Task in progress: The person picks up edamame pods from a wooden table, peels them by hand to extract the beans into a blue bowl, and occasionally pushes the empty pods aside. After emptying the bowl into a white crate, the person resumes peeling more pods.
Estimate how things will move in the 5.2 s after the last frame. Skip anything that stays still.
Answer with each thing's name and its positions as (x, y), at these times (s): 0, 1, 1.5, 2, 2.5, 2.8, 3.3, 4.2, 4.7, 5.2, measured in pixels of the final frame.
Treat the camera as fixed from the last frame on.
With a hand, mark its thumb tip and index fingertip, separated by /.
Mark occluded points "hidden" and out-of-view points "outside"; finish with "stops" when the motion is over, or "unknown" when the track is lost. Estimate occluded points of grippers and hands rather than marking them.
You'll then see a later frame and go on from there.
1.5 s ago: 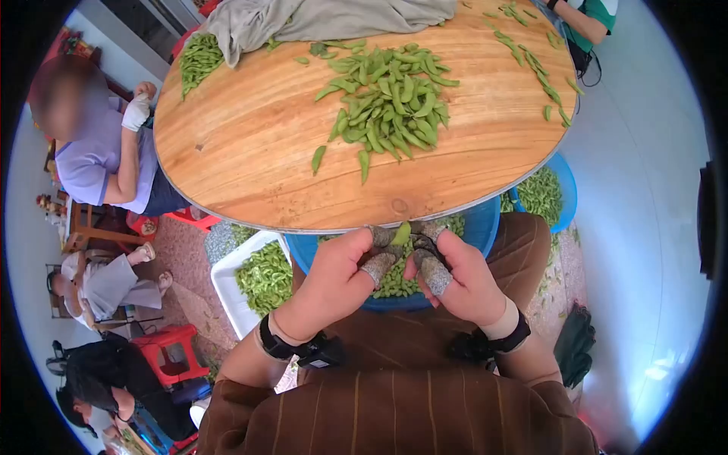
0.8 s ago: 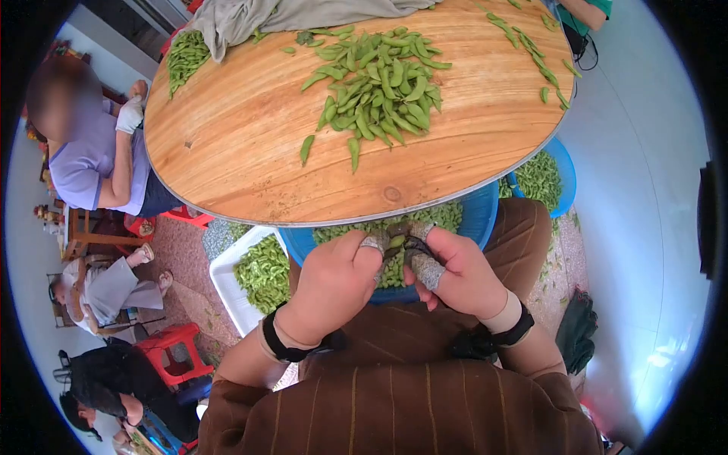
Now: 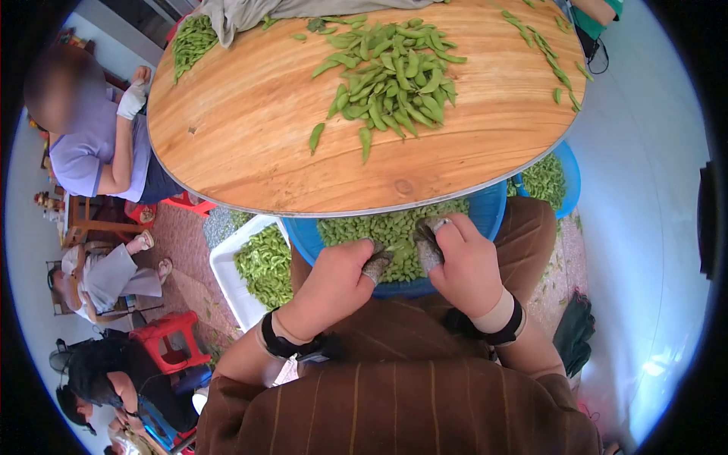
green edamame pod: (365, 143) (365, 143) (369, 145) (419, 226) (416, 230) (415, 246) (418, 257) hidden hidden hidden
green edamame pod: (316, 136) (316, 136) (316, 136) (316, 136) (316, 136) (316, 136) (316, 136) (316, 136) (304, 151) (410, 235)
left hand: (370, 267)/(372, 265) (289, 264)/(272, 256) (343, 166)/(351, 147) (405, 242)/(417, 229) (393, 246)/(396, 236) (395, 246)/(408, 254) (403, 255)/(408, 268) (295, 196)/(284, 191) (299, 159)/(303, 151) (390, 256)/(401, 242)
right hand: (433, 255)/(435, 231) (407, 256)/(422, 251) (437, 263)/(431, 249) (433, 262)/(427, 232) (434, 254)/(421, 248) (430, 271)/(419, 242) (423, 272)/(436, 253) (408, 258)/(413, 248) (424, 278)/(428, 258) (428, 266)/(416, 226)

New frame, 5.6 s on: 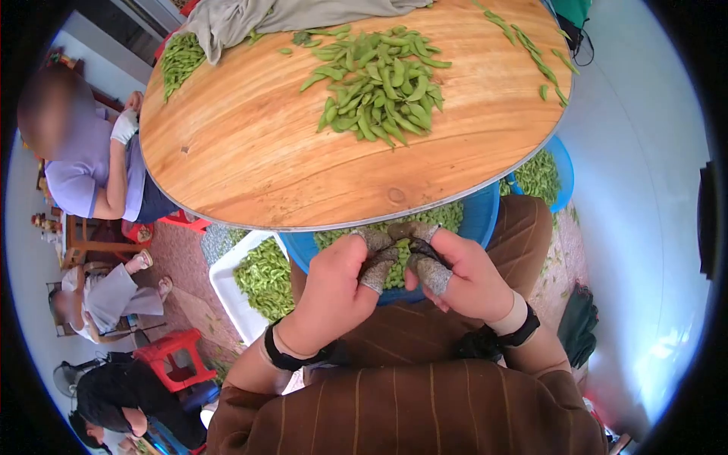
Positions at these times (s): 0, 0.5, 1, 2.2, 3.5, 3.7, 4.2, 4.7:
green edamame pod: (402, 247) (400, 252) (387, 274) (400, 277) hidden hidden hidden hidden
green edamame pod: hidden hidden hidden hidden (387, 201) (390, 217) (402, 233) (395, 243)
left hand: (370, 261)/(376, 243) (381, 266)/(386, 259) (383, 295)/(378, 284) (393, 310)/(393, 305) (382, 227)/(395, 221) (383, 243)/(397, 236) (390, 273)/(391, 261) (392, 262)/(384, 259)
right hand: (424, 275)/(407, 261) (420, 270)/(403, 261) (406, 284)/(389, 277) (418, 296)/(416, 284) (420, 241)/(417, 214) (415, 252)/(400, 220) (420, 247)/(401, 238) (418, 258)/(401, 249)

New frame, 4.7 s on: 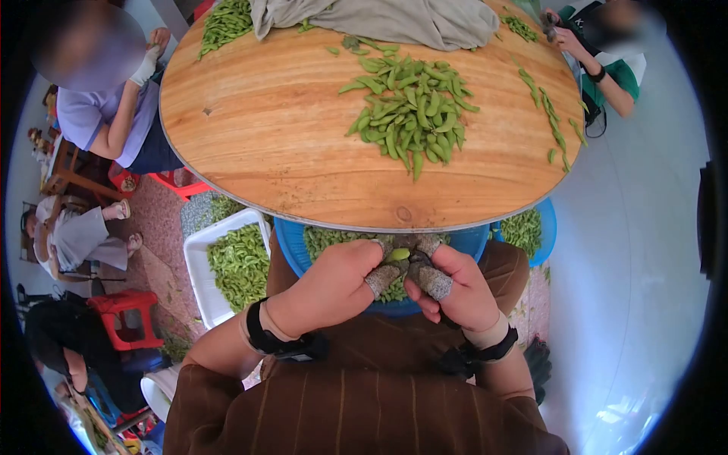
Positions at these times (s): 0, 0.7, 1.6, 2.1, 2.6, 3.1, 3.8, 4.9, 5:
green edamame pod: (398, 255) (377, 250) (377, 287) hidden hidden hidden hidden hidden hidden
green edamame pod: hidden hidden hidden (419, 150) (405, 208) (398, 218) (406, 238) (371, 263) (335, 268)
left hand: (391, 271)/(385, 267) (362, 275)/(359, 278) (355, 312)/(359, 305) (264, 275)/(254, 265) (398, 238)/(405, 236) (381, 243)/(395, 232) (384, 249)/(394, 237) (356, 263)/(364, 268) (332, 272)/(337, 275)
right hand: (415, 272)/(402, 262) (418, 276)/(428, 261) (389, 295)/(397, 278) (421, 172)/(431, 156) (414, 243)/(421, 222) (424, 259)/(422, 222) (428, 272)/(409, 245) (408, 271)/(416, 256) (409, 263)/(417, 250)

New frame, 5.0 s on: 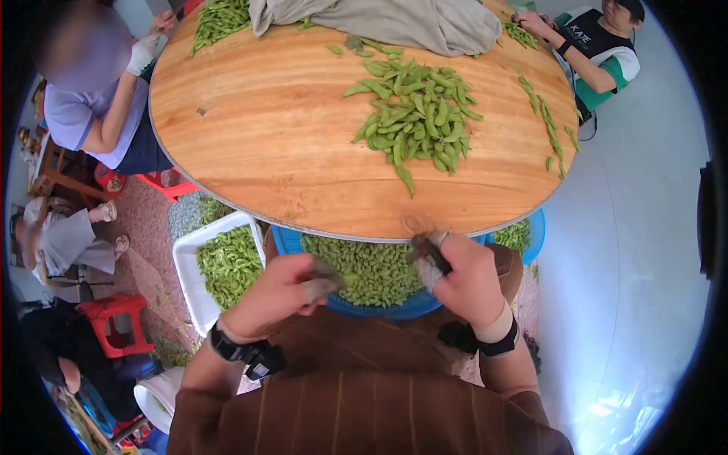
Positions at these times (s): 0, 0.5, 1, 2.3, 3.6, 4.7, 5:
green edamame pod: (405, 179) (390, 212) (396, 237) (327, 281) hidden hidden hidden
green edamame pod: hidden hidden hidden hidden (411, 237) (388, 266) (380, 278)
left hand: (342, 283)/(347, 286) (327, 266)/(340, 254) (383, 254)/(397, 244) (316, 289)/(320, 295) (386, 260)/(406, 249) (372, 266)/(379, 278) (376, 272)/(380, 284)
right hand: (419, 273)/(427, 260) (410, 231)/(415, 210) (416, 280)/(409, 252) (418, 280)/(426, 263) (429, 273)/(423, 252) (397, 282)/(402, 263) (396, 297)/(404, 278)

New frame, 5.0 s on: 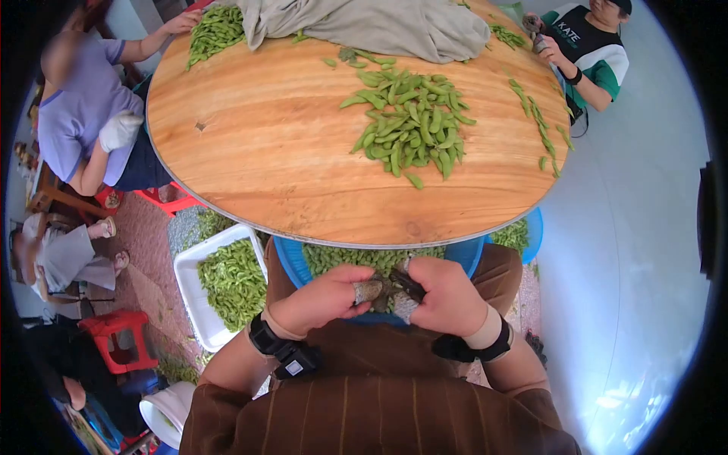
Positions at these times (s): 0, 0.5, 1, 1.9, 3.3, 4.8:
green edamame pod: (414, 180) (422, 176) (418, 256) (419, 267) hidden hidden
green edamame pod: hidden hidden hidden hidden (391, 153) (405, 294)
left hand: (380, 278)/(384, 290) (245, 294)/(231, 285) (393, 271)/(399, 256) (406, 265)/(415, 269) (346, 271)/(345, 271) (385, 294)/(394, 292)
right hand: (400, 302)/(408, 283) (435, 200)/(434, 185) (436, 270)/(440, 248) (431, 291)/(424, 263) (400, 172)/(405, 164) (409, 304)/(413, 286)

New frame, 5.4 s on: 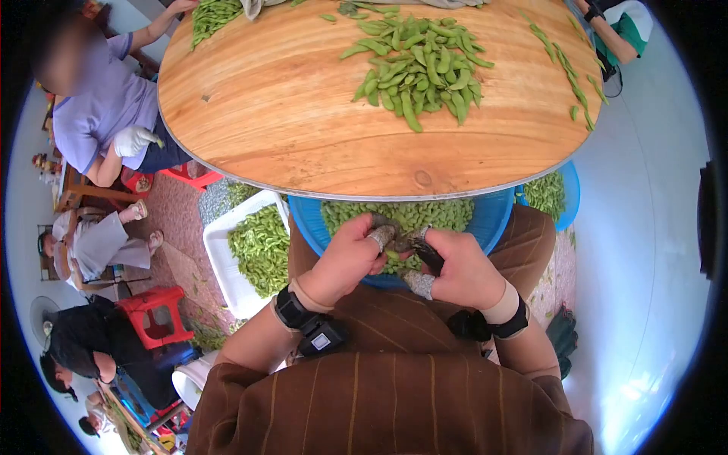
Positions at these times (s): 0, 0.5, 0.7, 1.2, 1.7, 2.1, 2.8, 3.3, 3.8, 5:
green edamame pod: (399, 245) (372, 232) (352, 230) hidden hidden hidden hidden hidden hidden hidden
green edamame pod: hidden hidden hidden (389, 257) (391, 237) (399, 236) (409, 259) (344, 265) hidden hidden
green edamame pod: hidden hidden hidden hidden hidden hidden hidden (459, 105) (456, 111) (442, 213)
left hand: (393, 228)/(400, 233) (363, 237)/(365, 231) (349, 239)/(348, 234) (368, 258)/(376, 256) (375, 252)/(384, 245) (384, 246)/(390, 244) (394, 251)/(405, 266) (343, 270)/(346, 270) (332, 236)/(342, 222) (407, 220)/(413, 210)
right hand: (416, 275)/(420, 255) (388, 253)/(394, 236) (399, 249)/(400, 232) (398, 256)/(399, 239) (421, 269)/(405, 251) (418, 260)/(406, 256) (421, 268)/(415, 246) (432, 266)/(432, 250) (469, 138)/(481, 129) (458, 237)/(438, 217)

